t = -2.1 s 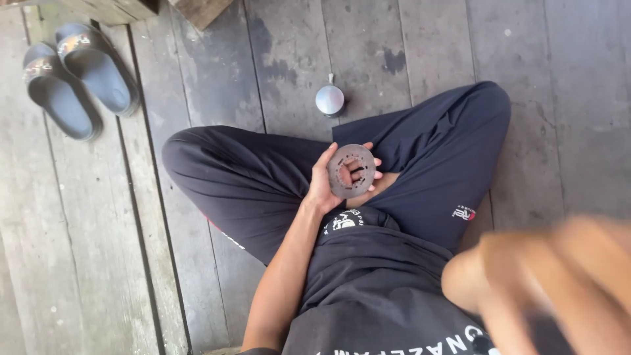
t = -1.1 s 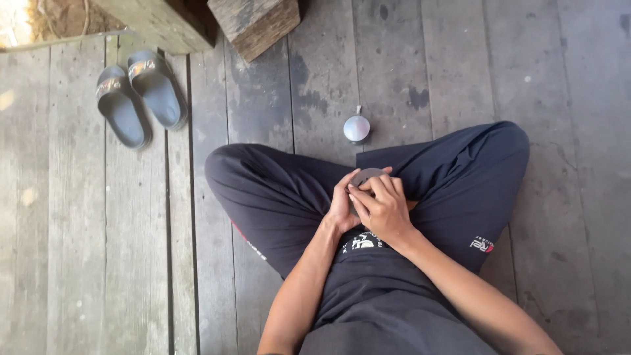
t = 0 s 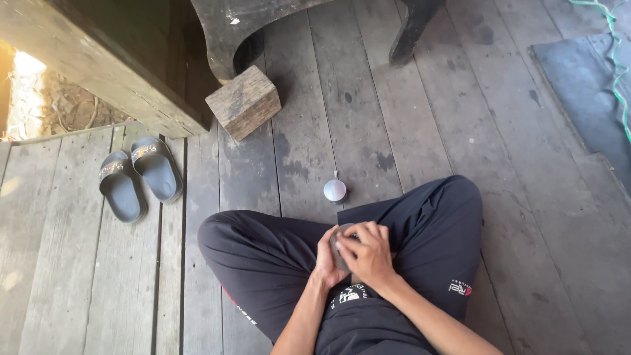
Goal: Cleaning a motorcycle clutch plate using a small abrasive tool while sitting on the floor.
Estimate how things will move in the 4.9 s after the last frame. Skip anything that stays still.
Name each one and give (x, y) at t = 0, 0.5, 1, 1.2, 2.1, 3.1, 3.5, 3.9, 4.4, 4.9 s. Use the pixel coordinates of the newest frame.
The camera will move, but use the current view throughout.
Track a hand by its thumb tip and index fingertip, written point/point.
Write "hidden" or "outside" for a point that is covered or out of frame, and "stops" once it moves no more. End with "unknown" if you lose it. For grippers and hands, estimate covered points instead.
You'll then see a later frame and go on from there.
right hand: (341, 237)/(341, 234) (337, 242)/(336, 242) (334, 241)/(333, 243) (337, 239)/(337, 241) (339, 238)/(339, 241) (342, 236)/(342, 240) (334, 247)/(332, 244) (346, 235)/(346, 233) stops

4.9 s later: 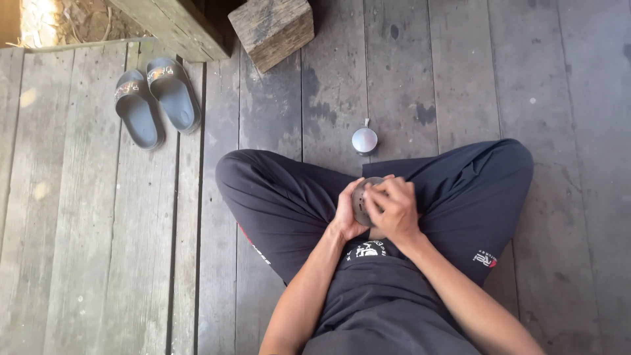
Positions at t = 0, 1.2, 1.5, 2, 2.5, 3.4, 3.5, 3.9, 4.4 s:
small folded piece of sandpaper: hidden (384, 170) (399, 178) (371, 179) (397, 173) (360, 186) (371, 177) (360, 191) hidden
right hand: (370, 189)/(368, 190) (378, 179)/(375, 179) (405, 177)/(399, 178) (365, 190)/(364, 187) (398, 180)/(397, 176) (362, 191)/(360, 189) (369, 185)/(366, 183) (361, 197)/(356, 193) (356, 195)/(354, 195)

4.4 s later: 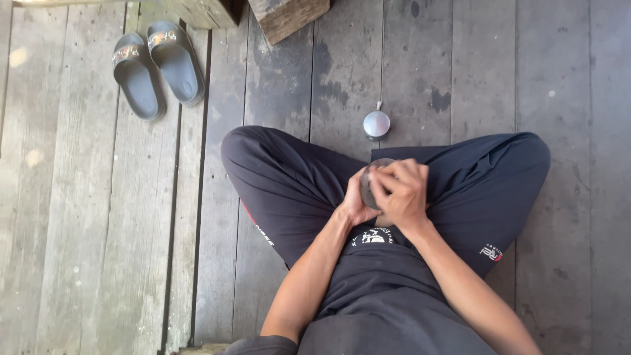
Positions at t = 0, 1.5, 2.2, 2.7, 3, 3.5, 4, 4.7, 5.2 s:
right hand: (367, 176)/(365, 176) (379, 171)/(376, 173) (386, 168)/(383, 164) (381, 169)/(381, 167) (381, 170)/(378, 178) (380, 171)/(376, 170) (375, 174)/(372, 170) stops

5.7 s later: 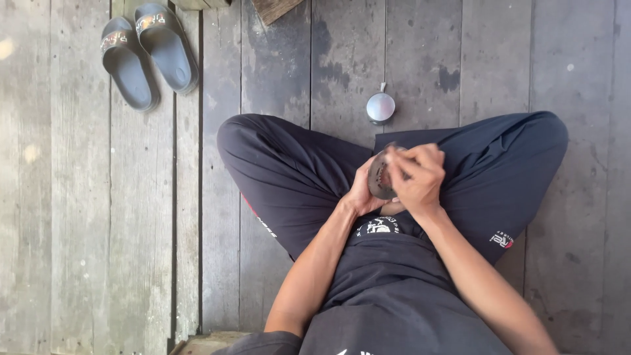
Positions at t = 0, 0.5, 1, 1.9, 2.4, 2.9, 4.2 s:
round metal clutch plate: (385, 175) (387, 178) (388, 178) (388, 176) (385, 174) (385, 169) (373, 178)
small folded piece of sandpaper: (391, 147) (392, 148) (389, 151) (384, 153) (392, 145) (410, 143) hidden
left hand: (379, 148)/(393, 164) (380, 153)/(396, 169) (380, 152)/(396, 166) (378, 157)/(393, 167) (378, 151)/(396, 162) (361, 142)/(409, 156) (359, 147)/(383, 142)
right hand: (383, 157)/(379, 161) (385, 157)/(382, 158) (385, 160)/(382, 158) (377, 167)/(373, 168) (386, 154)/(382, 159) (408, 151)/(408, 144) (376, 164)/(374, 164)

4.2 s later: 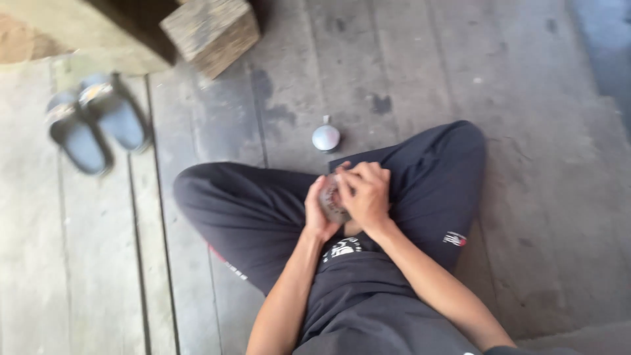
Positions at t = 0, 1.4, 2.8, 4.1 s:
left hand: (317, 172)/(339, 163) (327, 171)/(350, 168) (321, 166)/(353, 159) (325, 170)/(354, 166)
right hand: (334, 185)/(332, 185) (342, 180)/(338, 176) (326, 192)/(322, 193) (335, 185)/(334, 183)

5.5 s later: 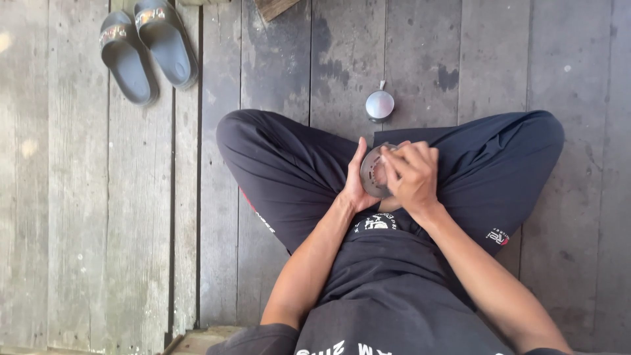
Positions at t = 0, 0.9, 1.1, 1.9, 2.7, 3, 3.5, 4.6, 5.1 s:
small folded piece of sandpaper: (385, 147) (375, 149) (374, 150) (369, 155) (380, 142) (366, 157) (369, 156) (400, 140) (422, 136)
left hand: (361, 138)/(400, 145) (358, 136)/(400, 146) (356, 131)/(404, 141) (373, 131)/(408, 136) (356, 134)/(396, 142) (356, 131)/(403, 139) (362, 137)/(405, 139) (375, 139)/(406, 161) (367, 134)/(409, 170)
right hand: (382, 155)/(378, 153) (376, 157)/(370, 154) (373, 160)/(367, 158) (374, 156)/(369, 154) (378, 150)/(374, 148) (375, 155)/(369, 157) (371, 162)/(365, 159) (396, 146)/(393, 141) (417, 146)/(419, 139)

